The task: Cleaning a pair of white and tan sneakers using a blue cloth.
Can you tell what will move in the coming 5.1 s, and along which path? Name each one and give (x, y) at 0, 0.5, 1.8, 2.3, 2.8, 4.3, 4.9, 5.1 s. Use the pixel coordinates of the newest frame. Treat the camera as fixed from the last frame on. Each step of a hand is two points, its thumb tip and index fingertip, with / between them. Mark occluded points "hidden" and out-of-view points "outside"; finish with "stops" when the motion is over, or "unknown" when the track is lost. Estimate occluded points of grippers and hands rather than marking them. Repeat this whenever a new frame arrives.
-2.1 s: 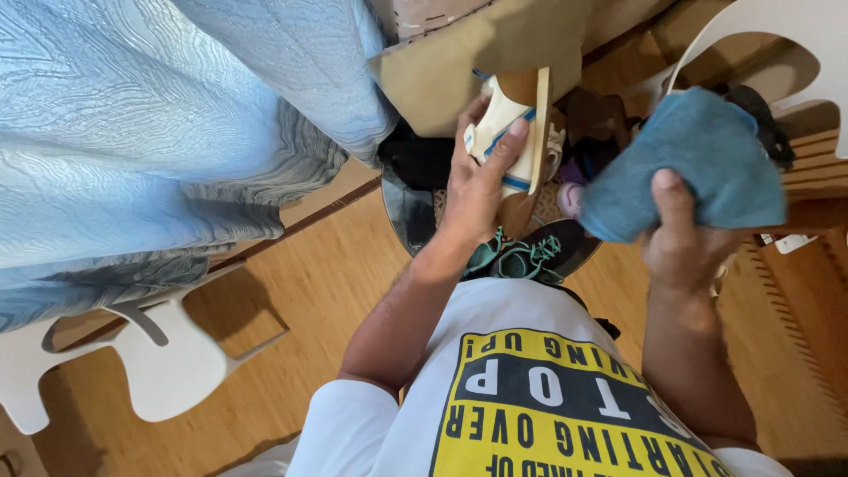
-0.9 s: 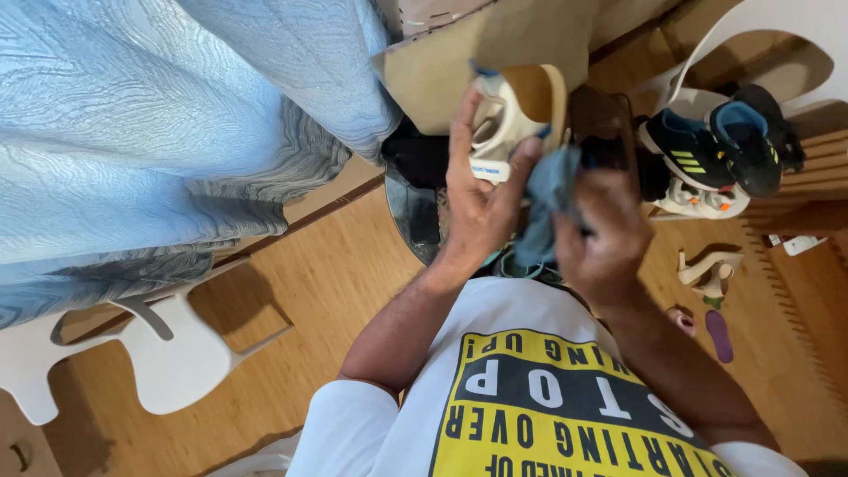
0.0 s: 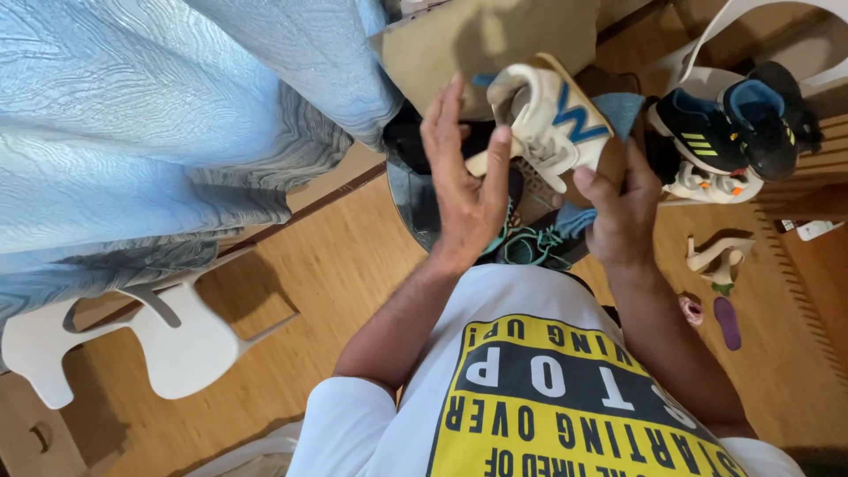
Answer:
blue cloth: (612, 126) (615, 129) (630, 137) (630, 140) (647, 135) (551, 141) (581, 117) (527, 150)
white and tan sneaker: (556, 126) (555, 135) (561, 139) (562, 141) (569, 137) (523, 135) (521, 138) (520, 131)
left hand: (501, 131)/(454, 78) (515, 155)/(516, 120) (539, 159)/(522, 144) (535, 152)/(522, 143) (534, 161)/(533, 159) (528, 174)/(550, 166) (527, 188)/(530, 186) (527, 190)/(520, 196)
right hand: (566, 171)/(582, 137) (582, 161)/(590, 141) (598, 162)/(627, 121) (595, 165)/(624, 133) (611, 151)/(650, 112) (552, 164)/(531, 153) (587, 118)/(580, 100) (528, 158)/(508, 161)

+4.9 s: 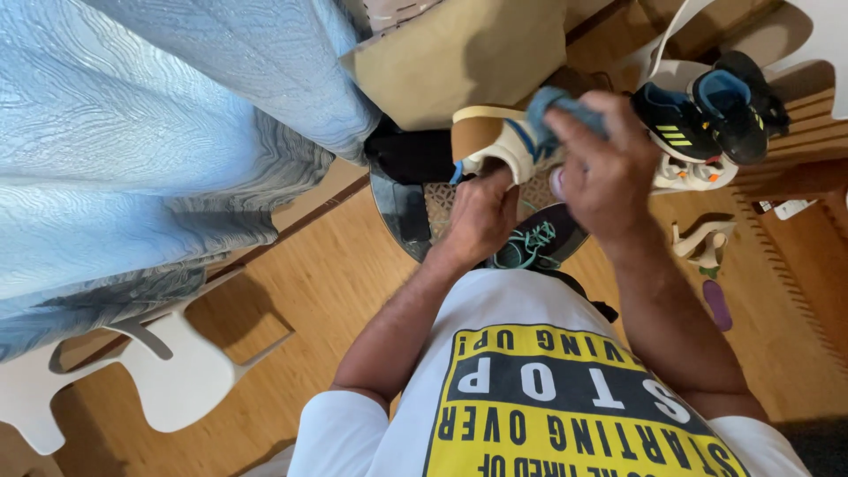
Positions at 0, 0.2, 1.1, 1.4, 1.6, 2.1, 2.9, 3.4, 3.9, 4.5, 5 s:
blue cloth: (556, 117) (506, 153) (599, 141) (596, 147) (587, 155) (572, 170) (509, 153) (636, 83) (615, 92) (551, 141) (617, 136)
white and tan sneaker: (501, 140) (500, 133) (529, 132) (525, 127) (519, 123) (510, 155) (500, 144) (520, 141) (527, 139) (544, 131) (549, 141)
left hand: (510, 189)/(513, 187) (511, 191)/(505, 197) (519, 180)/(541, 173) (542, 188)/(514, 149) (525, 177)/(508, 147) (551, 224)/(549, 204) (496, 192)/(548, 190) (534, 183)/(513, 196) (531, 172)/(541, 167) (522, 176)/(508, 191) (496, 143)/(535, 135)
right hand: (562, 118)/(554, 101) (507, 161)/(488, 165) (556, 175)/(597, 122) (560, 162)/(602, 128) (549, 169)/(591, 138) (551, 185)/(579, 159) (502, 181)/(494, 158) (647, 71)/(643, 61) (622, 91)/(612, 77) (558, 165)/(549, 141) (582, 128)/(622, 92)

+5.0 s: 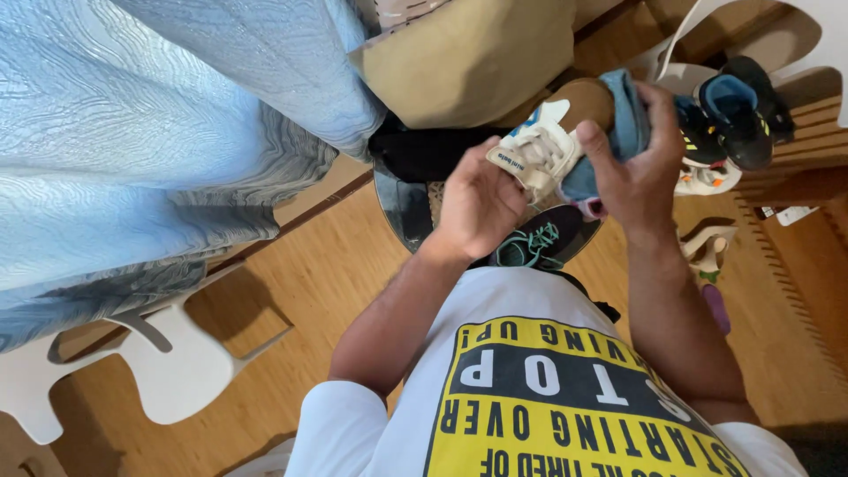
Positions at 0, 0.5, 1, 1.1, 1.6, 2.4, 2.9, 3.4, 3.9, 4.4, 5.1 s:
blue cloth: (617, 133) (632, 137) (617, 140) (613, 140) (594, 140) (508, 166) (531, 165) (512, 147) (536, 174) (560, 186) (610, 193)
white and tan sneaker: (550, 138) (561, 141) (553, 149) (549, 153) (554, 148) (513, 114) (533, 103) (518, 103) (549, 137) (522, 187) (512, 192)
left hand: (496, 139)/(536, 132) (536, 204)/(551, 173) (512, 234)/(538, 212) (504, 234)/(535, 203) (545, 207)/(548, 208) (489, 112)/(525, 107) (489, 115)/(532, 149) (463, 106)/(511, 129) (532, 165)/(526, 201) (524, 212)/(520, 219) (518, 219)/(513, 212)
right hand: (582, 125)/(623, 89) (606, 117)/(625, 115) (597, 115)/(609, 116) (589, 116)/(609, 130) (602, 116)/(600, 87) (527, 189)/(507, 165) (534, 182)/(525, 150) (516, 168)/(506, 139) (553, 173)/(530, 162) (575, 181)/(560, 168) (610, 178)/(608, 167)

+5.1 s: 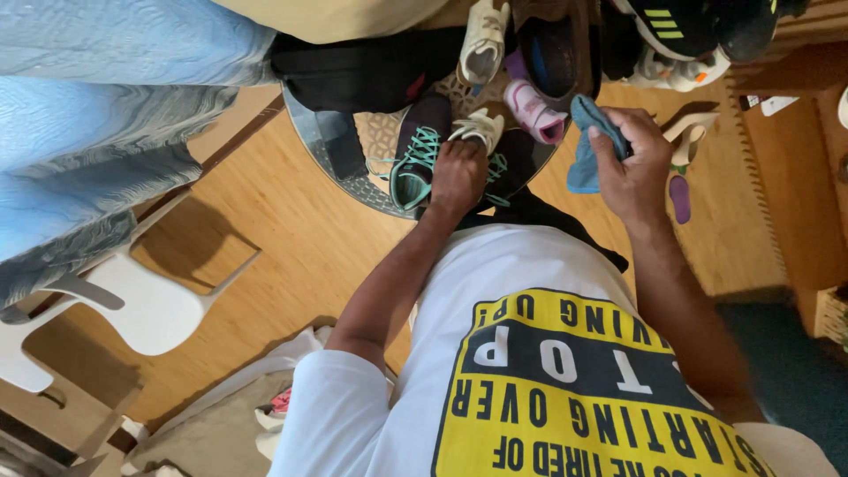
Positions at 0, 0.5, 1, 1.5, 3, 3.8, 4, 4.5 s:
blue cloth: (592, 143) (591, 134) (596, 153) (610, 92) (466, 120) (457, 135) (482, 131) (450, 128)
white and tan sneaker: (476, 135) (477, 144) (478, 153) stops
white and tan sneaker: (484, 42) (484, 42) (479, 37) (500, 87) (381, 152) (369, 155) (405, 193) (384, 145)
left hand: (487, 159)/(482, 151) (490, 106)/(480, 98) (468, 43)/(468, 67) (502, 118)/(506, 108) (466, 169)/(478, 172) (446, 165)/(440, 177) (484, 183)/(494, 165) (446, 154)/(458, 119)
right hand: (593, 123)/(592, 109) (616, 131)/(608, 121) (606, 148)/(600, 140) (641, 94)/(633, 73) (440, 169)/(419, 131) (471, 182)/(455, 132) (483, 113)/(465, 74) (457, 174)/(453, 120)

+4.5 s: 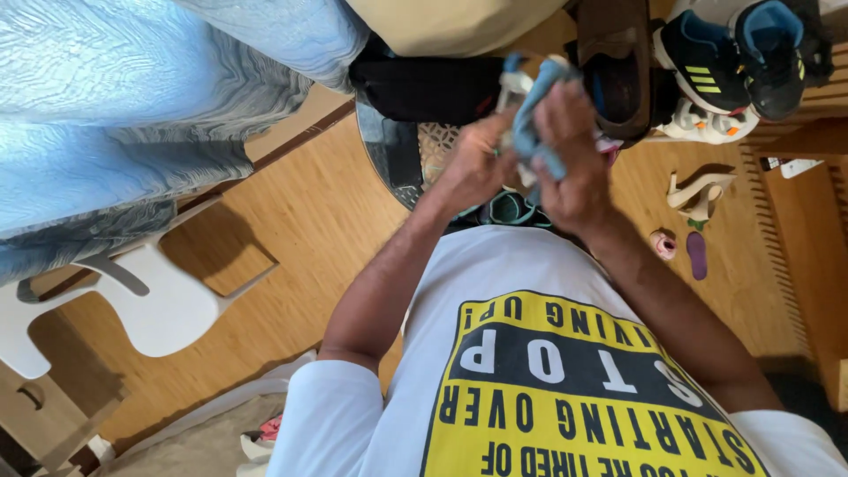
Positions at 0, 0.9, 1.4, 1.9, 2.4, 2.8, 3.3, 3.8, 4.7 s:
blue cloth: (541, 113) (548, 84) (532, 102) (562, 91) (573, 93) (556, 105) (592, 95) (573, 96) (549, 119)
white and tan sneaker: (517, 95) (489, 80) (483, 95) (516, 118) (529, 124) (525, 132) (538, 112) (525, 114) (517, 144)
left hand: (524, 142)/(538, 113) (510, 101)/(526, 94) (509, 119)/(523, 123) (522, 120)/(529, 126) (513, 144)/(500, 104) (523, 147)/(521, 111) (528, 149)/(511, 139) (515, 148)/(520, 158) (509, 165)/(502, 126)
right hand: (539, 155)/(545, 104) (546, 152)/(541, 91) (507, 159)/(505, 110) (561, 113)/(570, 93) (577, 104)/(587, 103) (567, 118)/(566, 103) (599, 91)/(584, 92) (580, 106)/(584, 89) (538, 139)/(547, 120)

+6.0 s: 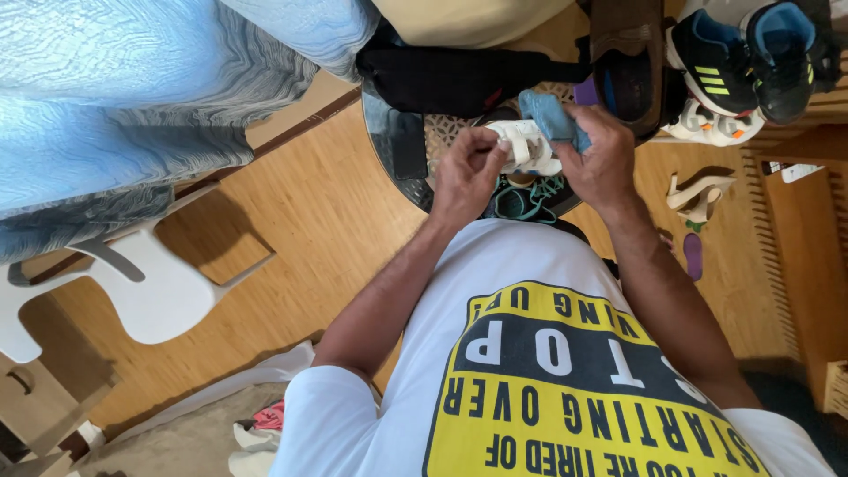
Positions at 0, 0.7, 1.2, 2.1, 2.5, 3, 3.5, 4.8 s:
blue cloth: (550, 118) (559, 109) (521, 93) (564, 58) (615, 90) (551, 117) (581, 131) (668, 53)
white and tan sneaker: (522, 147) (529, 146) (483, 121) (526, 113) (553, 109) (533, 95) (529, 131) (560, 104)
left hand: (505, 145)/(496, 137) (536, 162)/(545, 147) (505, 100)/(519, 101) (506, 94)/(540, 90) (504, 90)/(562, 88) (513, 95)/(570, 119) (550, 141)/(546, 144) (518, 106)/(545, 95)
right hand: (551, 133)/(556, 114) (570, 122)/(560, 97) (529, 148)/(518, 106) (561, 97)/(572, 38) (624, 87)/(629, 61) (535, 133)/(551, 105) (582, 137)/(581, 120) (681, 84)/(699, 32)

